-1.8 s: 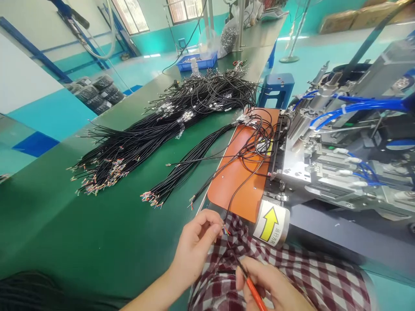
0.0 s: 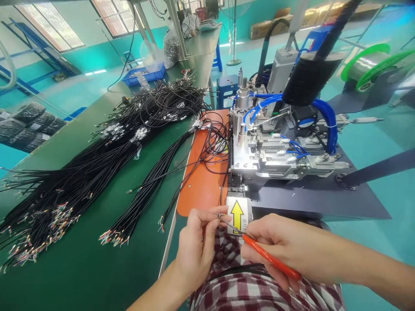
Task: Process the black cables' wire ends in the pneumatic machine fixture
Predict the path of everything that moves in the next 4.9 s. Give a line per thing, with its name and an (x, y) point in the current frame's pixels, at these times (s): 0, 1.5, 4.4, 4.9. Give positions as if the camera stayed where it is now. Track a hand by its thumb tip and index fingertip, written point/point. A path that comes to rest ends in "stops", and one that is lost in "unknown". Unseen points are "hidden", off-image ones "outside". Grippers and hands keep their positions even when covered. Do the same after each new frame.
red-handled scissors: (259, 249) (261, 235) (318, 192) (318, 192)
black cable with stripped wire ends: (222, 186) (224, 185) (220, 186) (201, 163)
left hand: (213, 221)/(216, 223) (215, 222)/(220, 224) (216, 234)/(227, 231) (214, 183)/(214, 191)
right hand: (239, 253)/(262, 271) (239, 246)/(270, 259) unknown

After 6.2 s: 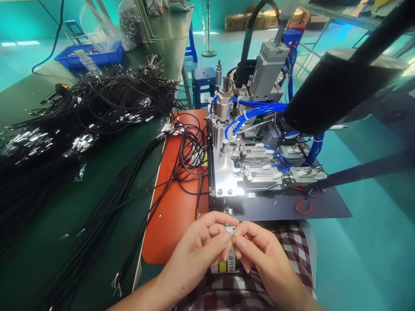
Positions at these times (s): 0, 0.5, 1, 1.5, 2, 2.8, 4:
left hand: (234, 233)/(239, 231) (229, 230)/(227, 240) (234, 235)/(229, 244) (232, 233)/(231, 239) (232, 232)/(230, 238) (234, 232)/(230, 241) (241, 245)/(237, 243)
right hand: (234, 237)/(236, 251) (231, 238)/(236, 254) (239, 233)/(238, 237) (234, 233)/(237, 241) (237, 232)/(238, 246) (239, 230)/(238, 238) (240, 233)/(242, 245)

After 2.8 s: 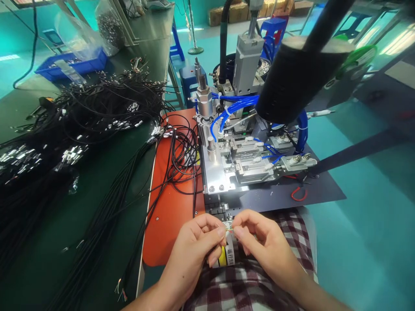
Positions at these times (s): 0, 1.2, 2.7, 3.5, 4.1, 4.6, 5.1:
black cable with stripped wire ends: (195, 190) (193, 194) (193, 194) (193, 196) (191, 194) (189, 194) (187, 194)
left hand: (228, 227)/(225, 236) (236, 239)/(233, 237) (227, 227)/(224, 235) (226, 226)/(223, 232) (227, 230)/(226, 230) (217, 223)/(229, 216) (220, 220)/(228, 210)
right hand: (233, 225)/(234, 232) (235, 227)/(238, 238) (230, 225)/(230, 230) (231, 227)/(231, 236) (229, 227)/(234, 237) (232, 211)/(237, 218) (231, 204)/(236, 212)

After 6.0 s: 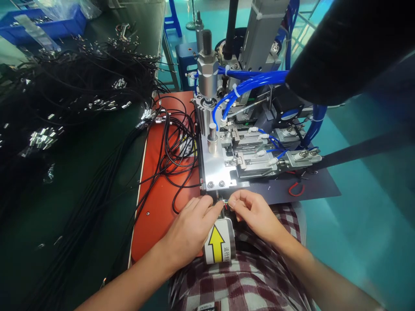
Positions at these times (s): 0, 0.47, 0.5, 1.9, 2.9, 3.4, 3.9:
right hand: (227, 200)/(232, 208) (228, 200)/(232, 208) (227, 200)/(231, 208) (229, 200)/(230, 203) (223, 198)/(224, 204) (226, 195)/(230, 206) (226, 208)/(226, 213)

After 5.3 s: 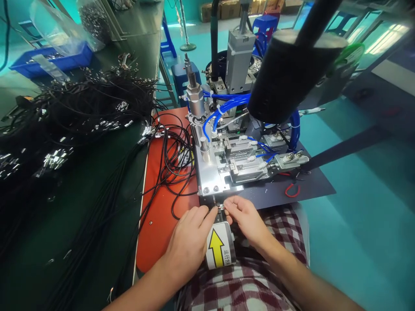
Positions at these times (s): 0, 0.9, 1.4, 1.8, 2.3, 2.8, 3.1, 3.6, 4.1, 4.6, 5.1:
left hand: (208, 226)/(216, 211) (208, 221)/(218, 210) (198, 224)/(214, 214) (182, 235)/(198, 214) (183, 236)/(200, 216) (210, 221)/(222, 209) (211, 221)/(222, 210) (212, 220)/(222, 209) (188, 238)/(200, 215) (189, 237)/(199, 210) (194, 234)/(207, 216)
right hand: (222, 200)/(226, 212) (226, 198)/(226, 211) (223, 201)/(223, 212) (236, 207)/(233, 216) (222, 206)/(227, 212) (220, 205)/(229, 213) (223, 203)/(229, 212) (223, 202)/(228, 210) (223, 202)/(230, 212) (230, 201)/(230, 210) (258, 221)/(260, 220)

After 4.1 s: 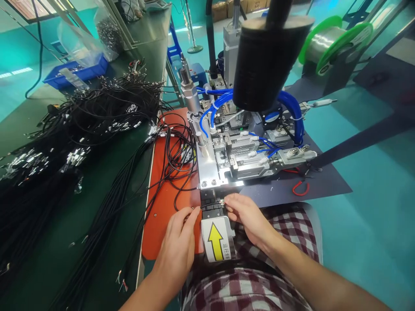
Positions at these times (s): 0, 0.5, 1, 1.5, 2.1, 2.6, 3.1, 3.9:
black cable with stripped wire ends: hidden hidden hidden hidden (152, 185) (152, 185) (152, 187) (161, 217)
left hand: (189, 230)/(200, 208) (190, 229)/(200, 204) (195, 227)/(208, 210) (181, 256)/(205, 231) (184, 212)/(194, 190) (160, 212)/(173, 199) (147, 201)/(156, 198) (204, 291)/(200, 289)
right hand: (223, 197)/(230, 207) (230, 197)/(231, 206) (260, 217)/(263, 217) unknown

